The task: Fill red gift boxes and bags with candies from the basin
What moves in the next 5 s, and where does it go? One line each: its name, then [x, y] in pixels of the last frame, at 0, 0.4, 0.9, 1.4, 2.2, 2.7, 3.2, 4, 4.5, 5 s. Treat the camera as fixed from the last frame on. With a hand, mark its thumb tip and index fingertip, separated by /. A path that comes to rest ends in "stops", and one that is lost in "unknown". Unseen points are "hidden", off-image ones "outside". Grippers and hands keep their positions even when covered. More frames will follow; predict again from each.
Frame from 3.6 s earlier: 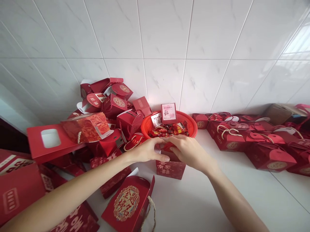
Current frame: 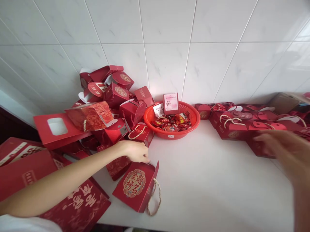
red gift box with gold rope handles: [136, 185] [156, 170] [172, 163] [175, 157] [179, 153] stops
handful of wrapped candies: hidden hidden hidden hidden hidden hidden hidden [176, 106] [179, 109] [184, 112]
left hand: [148, 161]/[137, 161] [163, 147]/[152, 156] [168, 153]/[173, 141] [166, 166]/[172, 139] [171, 156]/[172, 137] [171, 133]/[175, 130] [172, 130]/[177, 125] [179, 107]/[177, 111] [179, 111]/[178, 114] [171, 127]/[173, 127]
right hand: [246, 138]/[242, 136] [176, 151]/[171, 157] [180, 157]/[175, 152] [187, 148]/[181, 139] [193, 127]/[193, 135] [184, 101]/[183, 108] [182, 107]/[181, 112] [176, 111]/[177, 110] [177, 107]/[182, 112] [182, 107]/[185, 106]

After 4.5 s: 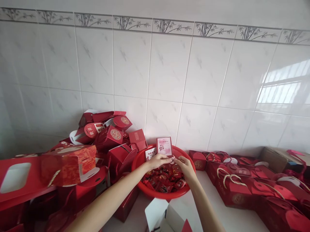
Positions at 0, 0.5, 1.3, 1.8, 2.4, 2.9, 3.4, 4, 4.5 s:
handful of wrapped candies: [173, 159] [179, 162] [172, 160] [177, 163] [182, 164] [183, 164] [184, 163] [178, 161] [182, 163]
left hand: [173, 161]/[173, 163] [164, 182]/[166, 182] [175, 165]/[177, 155] [162, 185]/[166, 182] [166, 178]/[169, 176] [171, 163]/[170, 161] [175, 153]/[173, 155] [172, 153]/[176, 152] [168, 172]/[165, 170]
right hand: [172, 158]/[177, 163] [177, 156]/[181, 155] [170, 160]/[173, 162] [175, 160]/[181, 162] [179, 154]/[179, 157] [181, 156]/[183, 157] [181, 156]/[181, 156] [177, 159]/[179, 156] [178, 159]/[181, 157]

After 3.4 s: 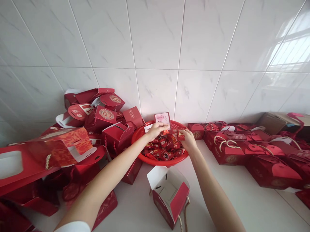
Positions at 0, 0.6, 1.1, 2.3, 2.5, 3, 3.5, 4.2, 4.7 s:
left hand: [171, 127]/[170, 129] [169, 127]/[173, 125] [166, 144]/[163, 142] [168, 158]/[165, 151] [170, 161]/[172, 153] [174, 159]/[178, 149] [178, 157]/[181, 149] [165, 142]/[169, 133] [165, 141]/[164, 136]

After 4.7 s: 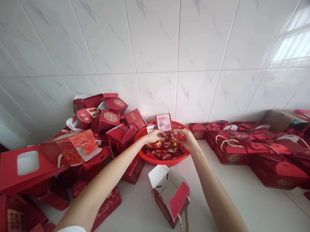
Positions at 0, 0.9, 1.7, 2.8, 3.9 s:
red gift box with gold rope handles: [170, 195] [170, 195] [174, 199] [175, 196] [190, 193]
handful of wrapped candies: [179, 137] [173, 135] [169, 176] [171, 199] hidden
left hand: [166, 141]/[166, 137] [168, 122]/[169, 122] [156, 178]/[159, 184] [161, 221]/[161, 199] [198, 205]/[192, 204]
right hand: [176, 130]/[178, 130] [169, 133]/[170, 131] [170, 186]/[163, 186] [179, 185]/[169, 173] [191, 168]/[182, 165]

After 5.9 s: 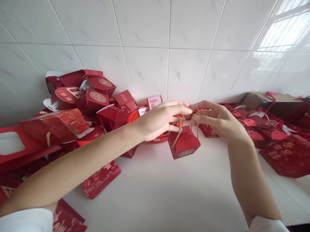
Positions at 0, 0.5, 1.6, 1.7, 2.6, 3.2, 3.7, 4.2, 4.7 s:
red gift box with gold rope handles: [184, 142] [191, 142] [223, 137] [222, 138] [226, 137] stops
red gift box with red rope handles: [112, 119] [112, 119] [112, 119] [112, 119] [145, 130] [165, 137] [166, 144] [166, 156] [164, 158]
left hand: [193, 111]/[195, 110] [207, 120]/[208, 111] [130, 129]/[132, 125] [124, 125]/[126, 122] unknown
right hand: [192, 118]/[192, 112] [199, 114]/[201, 108] [225, 119]/[230, 117] [225, 119]/[228, 117] [167, 118]/[166, 120] [168, 145]/[172, 152] [180, 157]/[181, 159] [186, 154]/[184, 157] [181, 151]/[180, 144]

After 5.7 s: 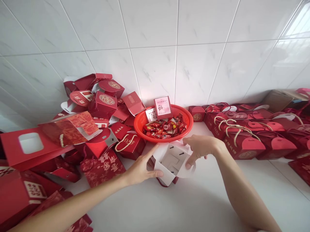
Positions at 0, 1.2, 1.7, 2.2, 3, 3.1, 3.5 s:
few red wrapped candies: hidden hidden hidden [173, 120] [167, 120] stops
left hand: [164, 173]/[160, 142] [159, 133]/[157, 134] [165, 139]/[164, 134] [167, 134]/[170, 128] [168, 127]/[167, 122] stops
right hand: [187, 169]/[185, 150] [181, 132]/[183, 132] [172, 130]/[175, 133] [178, 122]/[176, 121] [173, 124]/[174, 125] stops

